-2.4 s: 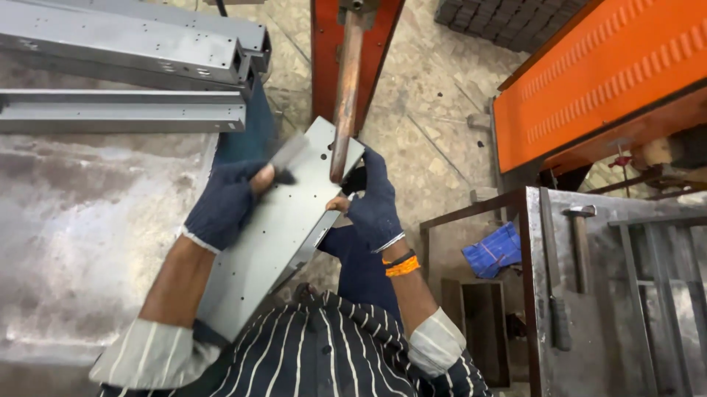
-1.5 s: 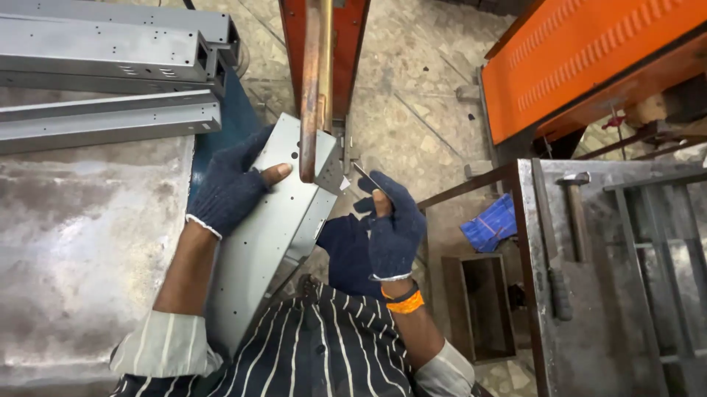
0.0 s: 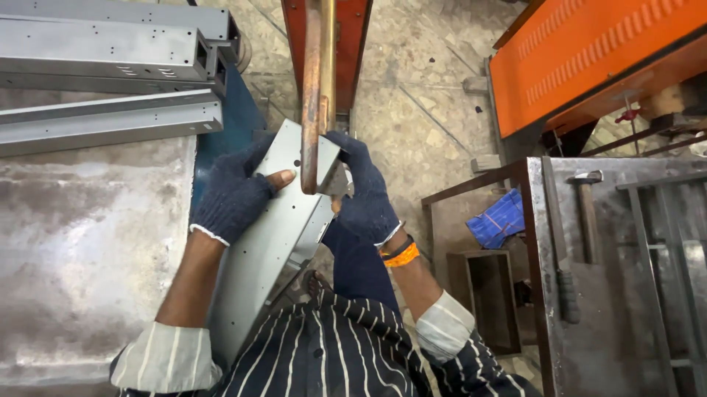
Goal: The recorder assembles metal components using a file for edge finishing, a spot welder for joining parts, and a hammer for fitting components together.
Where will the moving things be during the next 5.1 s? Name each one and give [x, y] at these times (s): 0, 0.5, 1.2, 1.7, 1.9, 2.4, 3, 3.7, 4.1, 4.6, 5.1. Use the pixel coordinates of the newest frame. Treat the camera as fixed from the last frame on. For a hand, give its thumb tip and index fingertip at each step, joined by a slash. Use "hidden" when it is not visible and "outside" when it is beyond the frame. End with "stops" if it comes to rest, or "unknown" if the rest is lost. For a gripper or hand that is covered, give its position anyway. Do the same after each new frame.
gray sheet-metal frame: [274, 245] [270, 238] [265, 241] [262, 241] [261, 243] [261, 246] [263, 247] [266, 242] [266, 234] [264, 234] [262, 237]
left hand: [291, 173]/[279, 137] [291, 168]/[282, 136] [283, 175]/[277, 147] [285, 177]/[274, 146] [283, 177]/[275, 145] [285, 183]/[274, 151] [289, 185]/[281, 153] [288, 181]/[281, 149] stops
right hand: [323, 193]/[331, 138] [306, 182]/[336, 138] [303, 190]/[332, 144] [309, 192]/[333, 146] [302, 193]/[331, 146] [334, 167]/[328, 153] [336, 166]/[332, 156] [306, 198]/[333, 150] stops

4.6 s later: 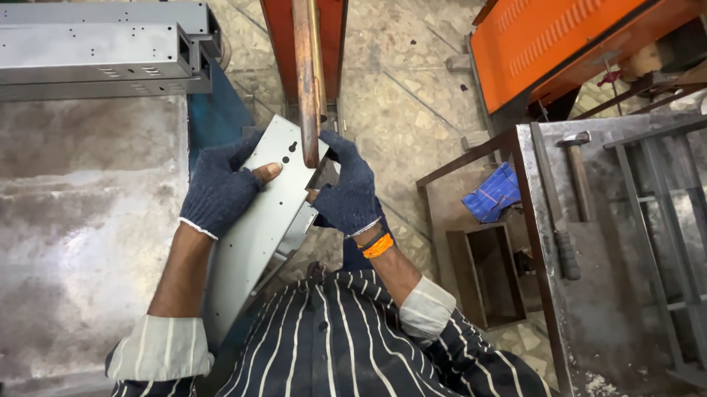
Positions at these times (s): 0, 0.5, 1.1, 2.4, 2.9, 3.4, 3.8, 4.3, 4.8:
gray sheet-metal frame: [260, 229] [257, 233] [256, 225] [217, 210] [240, 223] [245, 269] [279, 282] [334, 274] [363, 251]
small flat metal strip: hidden hidden hidden hidden hidden hidden hidden [383, 187] [450, 180]
left hand: [277, 165]/[269, 136] [274, 170]/[266, 139] [275, 164]/[268, 134] [279, 136]/[253, 117] [268, 138]/[256, 159] [259, 177]/[254, 197] [327, 201]/[297, 154] [384, 202]/[376, 209] [452, 196]/[441, 210]
right hand: [297, 186]/[324, 136] [295, 188]/[320, 138] [303, 184]/[323, 133] [314, 199]/[321, 147] [339, 201]/[330, 149] [341, 205]/[331, 186] [368, 181]/[365, 171] [447, 198]/[441, 191] [450, 264]/[448, 256]

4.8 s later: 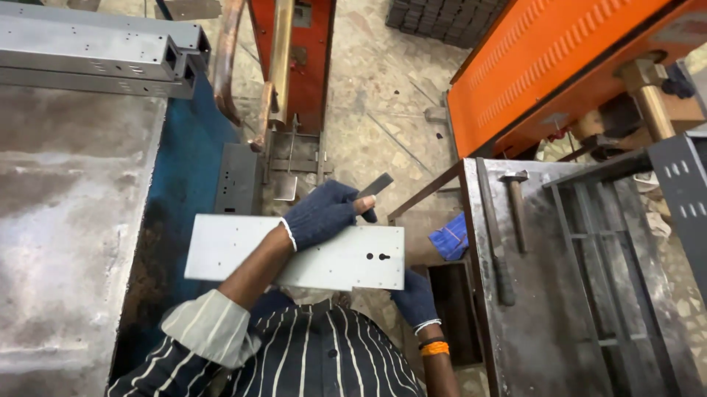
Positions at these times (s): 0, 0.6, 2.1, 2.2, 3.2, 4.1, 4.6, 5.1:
gray sheet-metal frame: [298, 256] [360, 269] [400, 279] [403, 280] [577, 297] [658, 298] [675, 291] [663, 284]
wooden-handled hammer: [517, 208] [517, 208] [517, 208] [517, 208] [517, 208] [517, 208] [502, 206] [497, 205]
small flat metal strip: [374, 187] [368, 167] [341, 139] [342, 138] [422, 198] hidden hidden hidden
left hand: [372, 200]/[368, 217] [371, 179]/[366, 199] [346, 144]/[351, 156] [347, 145]/[354, 155] [437, 202]/[426, 224] [490, 248]/[497, 242] [505, 235]/[504, 233] [496, 235]/[501, 233]
right hand: [389, 284]/[389, 277] [396, 306]/[409, 304] [402, 291]/[422, 291] [403, 289]/[424, 290] [584, 261]/[620, 287] [643, 245]/[673, 264] [646, 244]/[669, 253] [629, 240]/[650, 247]

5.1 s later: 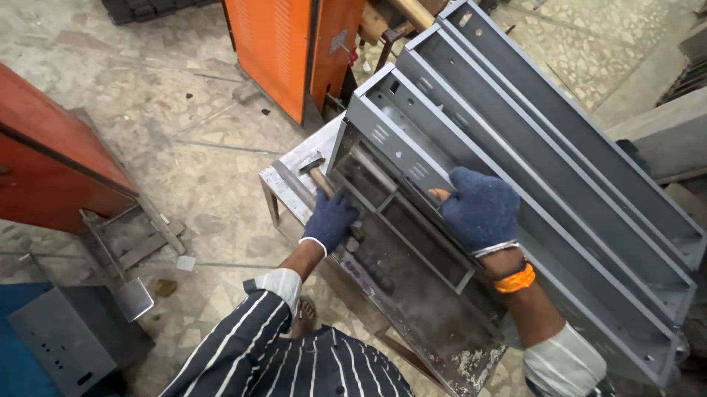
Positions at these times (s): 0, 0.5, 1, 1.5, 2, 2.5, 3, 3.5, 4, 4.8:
gray sheet-metal frame: [475, 232] [482, 255] hidden hidden hidden hidden hidden hidden hidden hidden
long flat file: [329, 226] [329, 226] [329, 226] [329, 226] [350, 225] [254, 236] outside outside outside outside
small flat metal strip: hidden hidden [350, 229] [318, 234] [250, 272] outside outside outside outside outside
left hand: [348, 222]/[353, 216] [358, 238]/[366, 216] [343, 241]/[348, 225] [314, 246]/[318, 228] [258, 273]/[260, 284] outside outside outside outside outside
right hand: [431, 191]/[452, 185] [435, 183]/[455, 172] [387, 219]/[398, 199] [389, 216]/[395, 204] [371, 250]/[387, 245] [287, 278]/[295, 266] outside outside outside outside

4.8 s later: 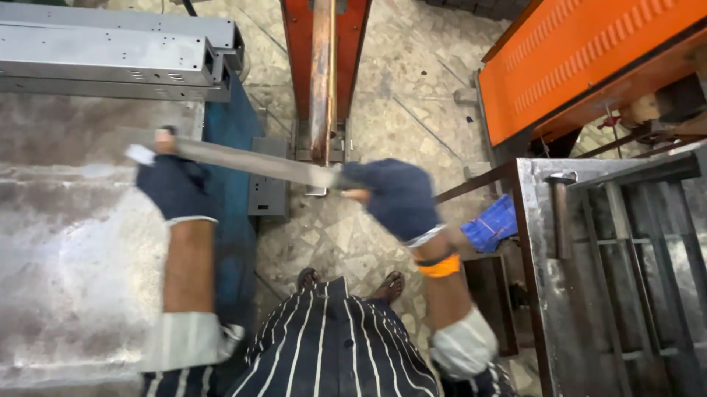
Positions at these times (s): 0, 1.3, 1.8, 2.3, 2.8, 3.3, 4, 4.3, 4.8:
long flat file: [260, 164] [325, 160] [257, 171] [248, 151] [271, 144] [227, 145] [291, 182] [372, 234] [479, 229]
small flat metal strip: [140, 154] [224, 151] [142, 165] [132, 143] [137, 143] [97, 147] [175, 167] [294, 205] [407, 201]
left hand: [160, 131]/[171, 148] [244, 136]/[242, 157] [164, 145]/[171, 154] [153, 127]/[155, 140] [165, 128]/[175, 146] [127, 130]/[128, 150] [196, 157]/[191, 172] [309, 202]/[304, 204] [418, 202]/[422, 206]
right hand: [343, 192]/[342, 172] [424, 185]/[423, 159] [356, 199]/[352, 175] [340, 182]/[343, 156] [373, 171]/[370, 143] [341, 170]/[344, 142] [386, 223]/[391, 199] [411, 283]/[413, 256] [473, 278]/[485, 270]

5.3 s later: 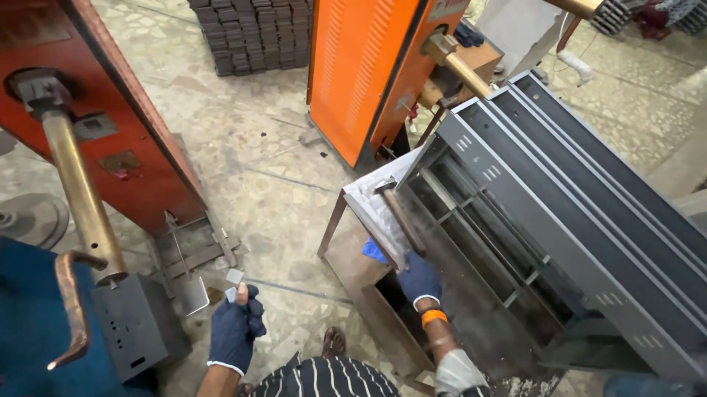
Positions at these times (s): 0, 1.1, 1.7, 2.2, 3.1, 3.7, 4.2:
gray sheet-metal frame: [530, 248] [530, 248] [530, 248] [530, 248] [523, 221] stops
long flat file: [381, 232] [402, 240] stops
wooden-handled hammer: [400, 216] [388, 213] [368, 250] [411, 308] outside outside outside
small flat metal strip: [233, 293] [265, 278] [333, 259] [390, 309] hidden hidden hidden
left hand: [242, 286]/[255, 293] [273, 274]/[285, 280] [343, 252]/[351, 254] [402, 313]/[402, 300] [606, 316]/[590, 305] [596, 318]/[582, 307] [598, 319]/[586, 307]
right hand: [398, 269]/[405, 257] [392, 230]/[399, 220] [367, 278]/[380, 271] [401, 327]/[408, 316] outside outside/[640, 396] outside/[623, 394]

